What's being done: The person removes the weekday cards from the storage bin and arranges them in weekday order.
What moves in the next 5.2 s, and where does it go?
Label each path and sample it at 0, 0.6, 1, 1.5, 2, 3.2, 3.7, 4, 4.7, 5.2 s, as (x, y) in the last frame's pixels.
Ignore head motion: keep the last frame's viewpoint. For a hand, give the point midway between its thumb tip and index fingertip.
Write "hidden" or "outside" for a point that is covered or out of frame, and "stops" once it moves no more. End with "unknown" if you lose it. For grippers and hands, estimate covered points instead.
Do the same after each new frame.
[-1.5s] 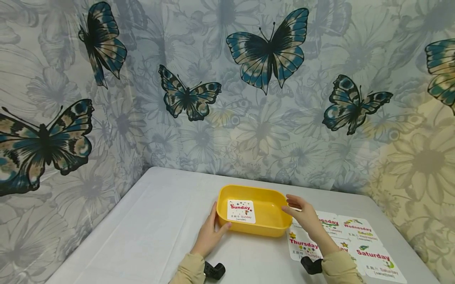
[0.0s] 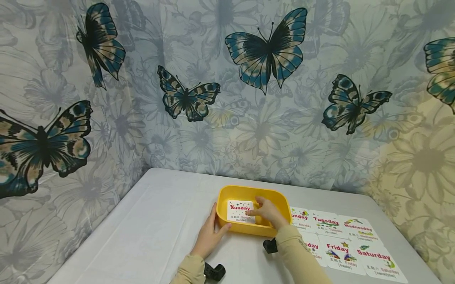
white Sunday card: (241, 211) (241, 211) (242, 212) (242, 212) (244, 209) (257, 210) (277, 235) (291, 251) (306, 279) (314, 282)
right hand: (257, 206) (256, 209) (256, 212) (256, 213) (260, 206) (279, 206) (298, 227) (311, 240) (325, 269) (333, 276)

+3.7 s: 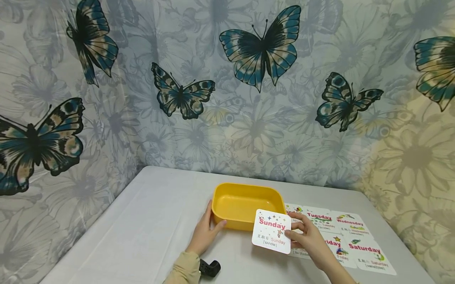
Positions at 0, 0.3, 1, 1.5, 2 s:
white Sunday card: (272, 231) (285, 246) (299, 273) (306, 276) (307, 277)
right hand: (292, 223) (304, 236) (318, 263) (326, 270) (325, 274)

